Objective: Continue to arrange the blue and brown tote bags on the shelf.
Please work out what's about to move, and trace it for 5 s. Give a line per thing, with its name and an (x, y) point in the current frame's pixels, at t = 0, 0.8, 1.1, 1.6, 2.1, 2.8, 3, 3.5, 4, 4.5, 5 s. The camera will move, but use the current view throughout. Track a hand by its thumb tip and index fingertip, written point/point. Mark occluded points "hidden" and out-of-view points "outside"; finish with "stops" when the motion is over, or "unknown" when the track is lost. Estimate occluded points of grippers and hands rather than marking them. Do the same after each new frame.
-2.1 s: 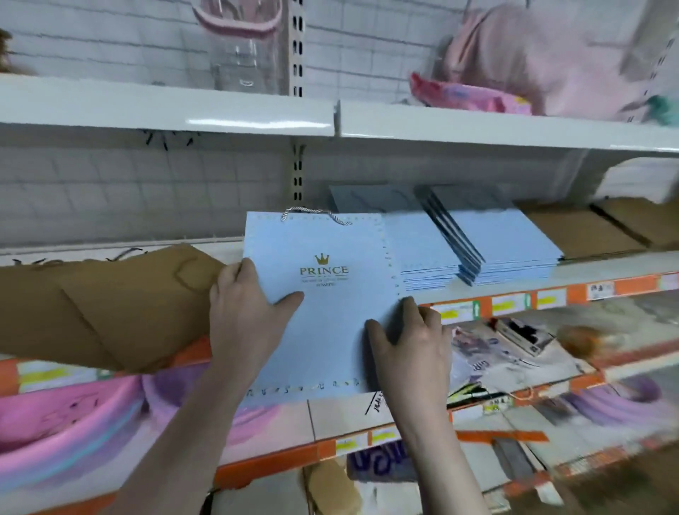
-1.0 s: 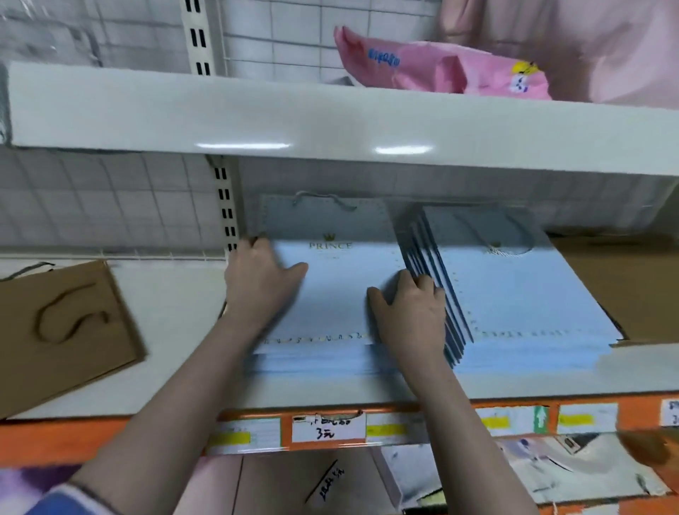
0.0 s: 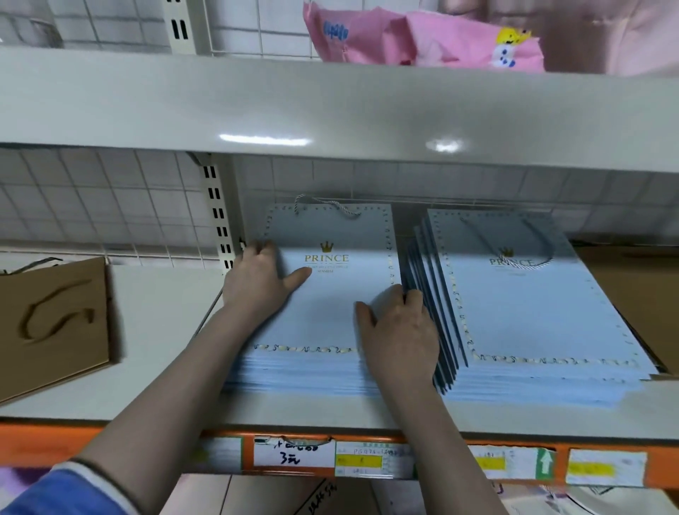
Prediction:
brown paper bag with curled handle: (45, 327) (45, 327) (45, 327) (45, 327) (45, 327) (69, 336) (76, 333) (65, 332) (22, 322) outside (73, 514)
left hand: (307, 268)/(271, 260) (197, 352)/(133, 319) (32, 420)/outside outside outside outside outside outside outside outside outside
right hand: (360, 293)/(395, 282) (311, 384)/(352, 331) (197, 443)/(240, 376) outside/(46, 399) outside/(48, 318) (52, 343)/(75, 305) (74, 334)/(105, 297) (102, 320)/(156, 295) (92, 319)/(135, 298) (54, 425)/(116, 398) outside

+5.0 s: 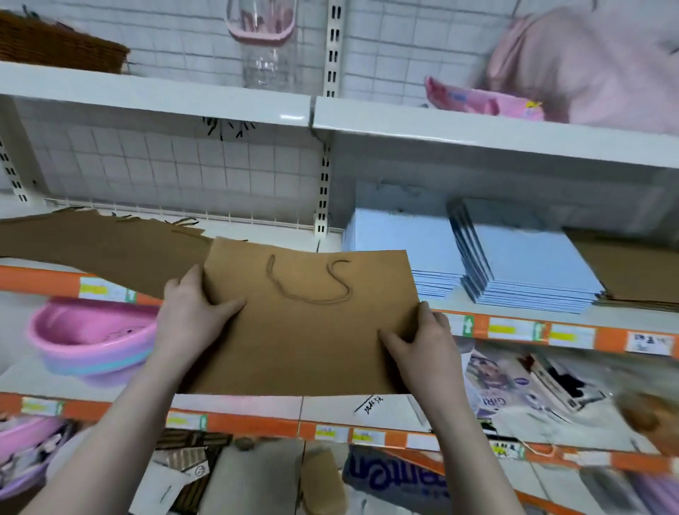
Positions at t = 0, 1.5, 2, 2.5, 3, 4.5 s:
brown paper bag with curled handle: (306, 321) outside outside outside outside outside
left hand: (243, 300)/(203, 270) (665, 267)/(626, 248) outside outside outside outside
right hand: (384, 326)/(413, 309) outside outside outside outside outside

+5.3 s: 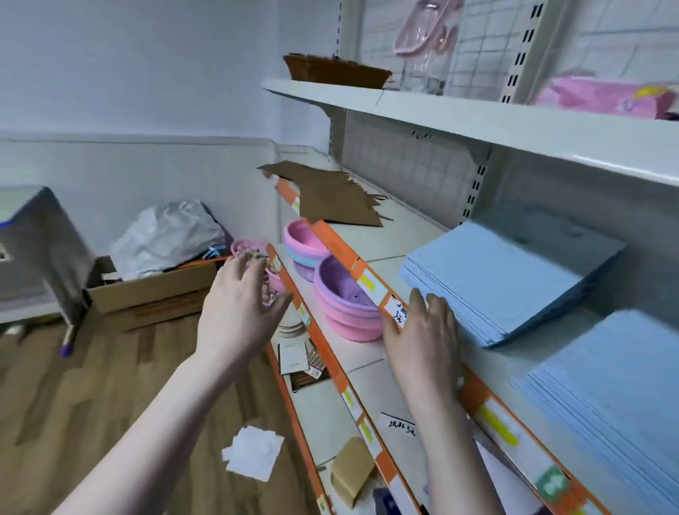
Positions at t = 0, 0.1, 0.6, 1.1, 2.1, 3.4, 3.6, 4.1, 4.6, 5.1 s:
brown paper bag: (337, 202) (337, 202) (337, 202) (337, 202) (342, 200) (337, 262) (349, 318) outside outside outside
left hand: (284, 294)/(263, 262) (278, 276)/(257, 250) (259, 216)/(251, 200) (303, 190)/(301, 179) (320, 179)/(320, 175) (304, 211)/(319, 189) (308, 247)/(328, 219) (427, 365)/(446, 308) outside outside
right hand: (386, 325)/(414, 305) (365, 307)/(390, 288) (318, 239)/(339, 232) (334, 209)/(356, 209) (350, 209)/(368, 216) (299, 262)/(314, 285) (289, 338)/(312, 380) outside unknown

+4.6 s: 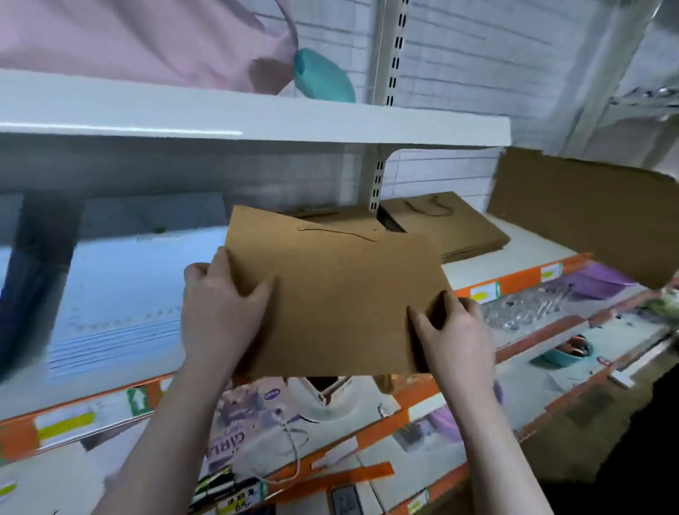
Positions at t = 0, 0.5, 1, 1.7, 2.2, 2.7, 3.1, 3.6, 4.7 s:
brown paper bag: (334, 297) (336, 259) (318, 260) (305, 264) (305, 251) stops
left hand: (268, 273)/(227, 251) (313, 246)/(272, 234) (301, 249)/(284, 257) (290, 248)/(253, 248) (309, 249)/(273, 232) (236, 341)/(180, 330) outside unknown
right hand: (413, 305)/(441, 300) (406, 238)/(415, 227) (386, 238)/(391, 230) (370, 240)/(375, 237) (373, 248)/(378, 231) (314, 311)/(316, 283) (54, 491)/(72, 410) outside unknown

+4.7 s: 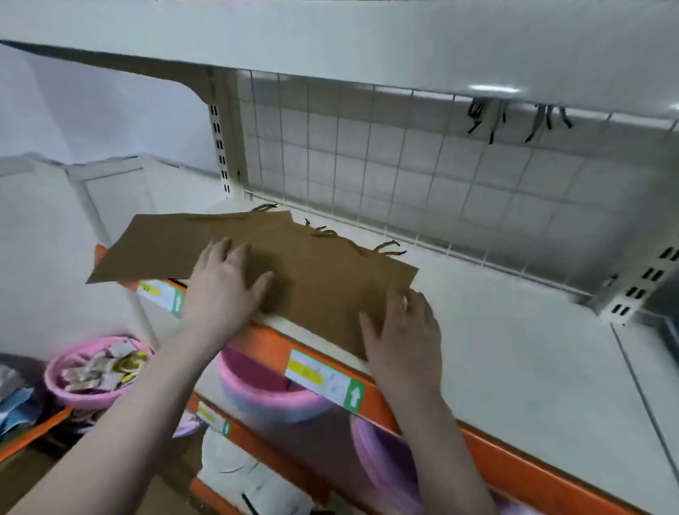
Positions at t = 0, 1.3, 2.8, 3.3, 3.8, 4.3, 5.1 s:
brown paper bag: (318, 281) (310, 244) hidden hidden hidden hidden hidden
left hand: (268, 273)/(243, 245) (256, 209)/(243, 182) unknown
right hand: (365, 305)/(394, 277) (375, 280)/(430, 264) unknown

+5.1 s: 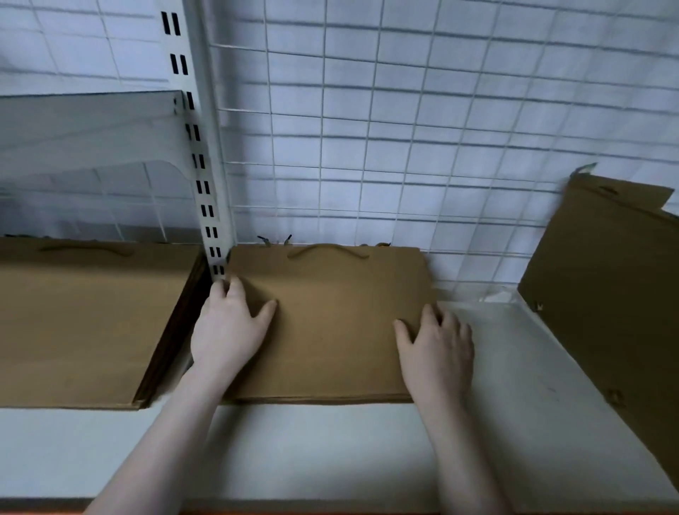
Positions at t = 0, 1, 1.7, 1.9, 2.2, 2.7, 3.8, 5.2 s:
brown paper bag: (327, 322) (347, 334) (347, 334) (347, 334) (347, 334) hidden hidden hidden
left hand: (273, 298)/(235, 275) (280, 304)/(236, 270) outside outside unknown
right hand: (401, 316)/(432, 303) (402, 329)/(430, 309) (216, 466)/(243, 404) outside/(120, 439) outside outside outside outside

